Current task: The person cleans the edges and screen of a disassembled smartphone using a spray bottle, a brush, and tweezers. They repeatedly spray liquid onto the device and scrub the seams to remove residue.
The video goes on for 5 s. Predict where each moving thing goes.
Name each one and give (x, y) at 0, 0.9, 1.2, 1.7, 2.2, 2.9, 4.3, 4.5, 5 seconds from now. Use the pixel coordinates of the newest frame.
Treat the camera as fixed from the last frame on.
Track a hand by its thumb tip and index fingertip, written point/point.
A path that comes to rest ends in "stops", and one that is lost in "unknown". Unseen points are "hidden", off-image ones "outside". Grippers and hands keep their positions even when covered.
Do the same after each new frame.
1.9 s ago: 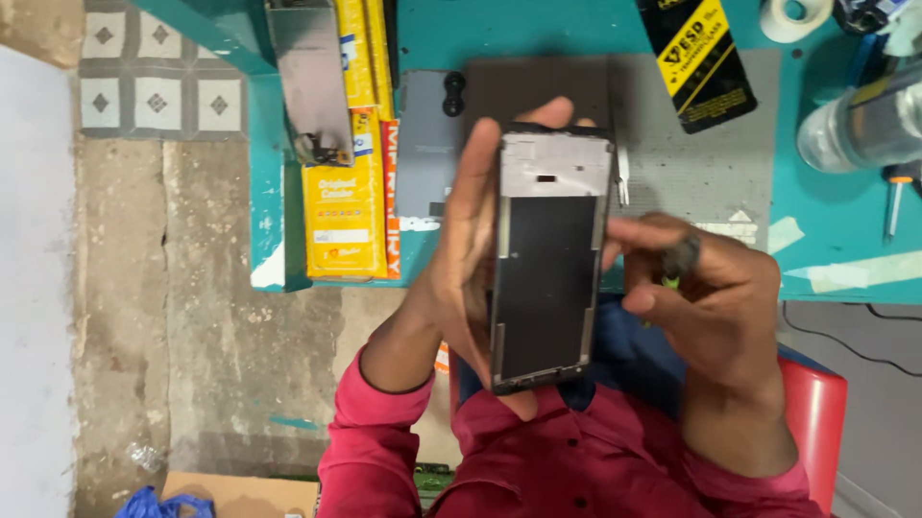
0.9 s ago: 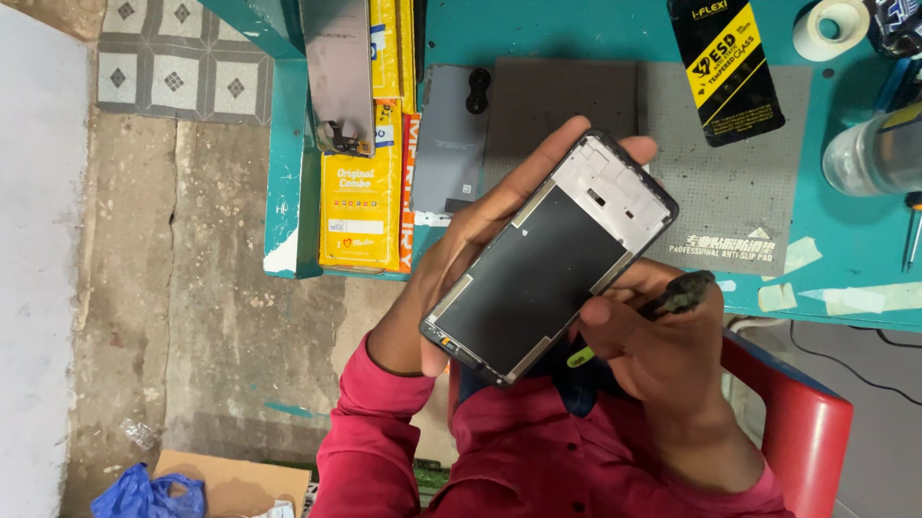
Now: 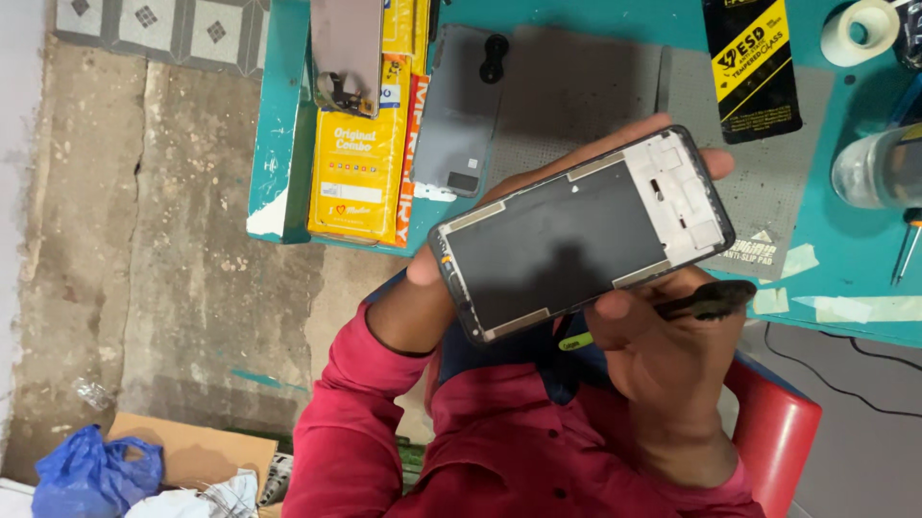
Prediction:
disassembled smartphone frame: (582, 235) (589, 235) (592, 235) (598, 231) (569, 216) (582, 195) (578, 281) stops
green and black toothbrush: (655, 312) (640, 325) (639, 326) (638, 326) (725, 347) (689, 388) (686, 346) (689, 340) (690, 337)
left hand: (405, 270)/(672, 126) (407, 248)/(679, 137) (414, 247)/(679, 142) (422, 230)/(676, 154) (398, 187)/(666, 146) (581, 317)/(423, 53) (562, 362)/(522, 175) (549, 439)/(538, 176) (548, 429)/(546, 172)
right hand: (612, 294)/(612, 283) (627, 296)/(625, 287) (628, 297)/(627, 274) (622, 290)/(636, 276) (648, 283)/(708, 264) (658, 288)/(682, 284) (618, 318)/(620, 293) (623, 315)/(624, 290) (620, 309)/(618, 285)

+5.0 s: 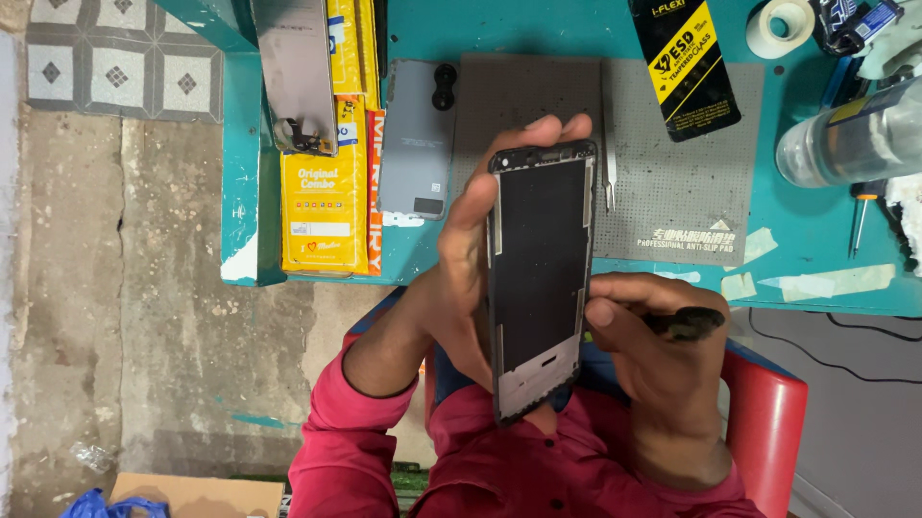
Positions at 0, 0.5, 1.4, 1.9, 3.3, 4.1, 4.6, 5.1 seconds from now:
disassembled smartphone frame: (540, 278) (543, 277) (525, 301) (599, 344) (607, 336) (605, 336) (568, 297) (572, 244)
green and black toothbrush: (660, 322) (730, 139) (789, 115) stops
clear spray bottle: (856, 138) (856, 138) outside (700, 294) (677, 289) (694, 287) (812, 152) (801, 148)
left hand: (533, 429)/(480, 181) (536, 390)/(479, 189) (551, 393)/(479, 145) (541, 464)/(577, 190) (563, 489)/(587, 216) (550, 490)/(578, 216) (573, 451)/(545, 173) (571, 392)/(535, 135)
right hand: (595, 303)/(590, 280) (694, 131)/(776, 63) outside (647, 308)/(756, 197) (610, 291)/(705, 195) (633, 287)/(751, 190) (882, 119)/(902, 118) unknown

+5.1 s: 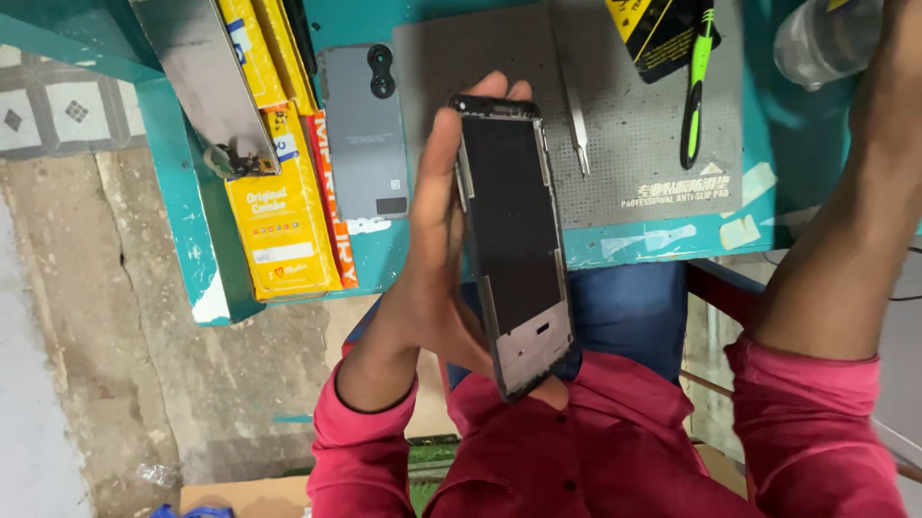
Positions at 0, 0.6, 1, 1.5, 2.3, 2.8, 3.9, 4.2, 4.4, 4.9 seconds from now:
disassembled smartphone frame: (514, 242) (507, 193) (513, 180) (504, 196) (500, 200) (497, 201) (496, 201) (490, 196) stops
clear spray bottle: (825, 38) (793, 43) (793, 43) (793, 43) hidden hidden hidden hidden hidden hidden
metal tweezers: (571, 98) (576, 49) (589, 44) (573, 50) (572, 66) (566, 68) (567, 77) (558, 74) stops
left hand: (543, 396)/(441, 127) (543, 294)/(472, 112) (545, 276)/(485, 102) (532, 295)/(473, 122) (530, 296)/(474, 126) (526, 296)/(468, 126) (524, 298)/(466, 127) (521, 296)/(445, 124) (518, 297)/(443, 120) (519, 292)/(442, 116)

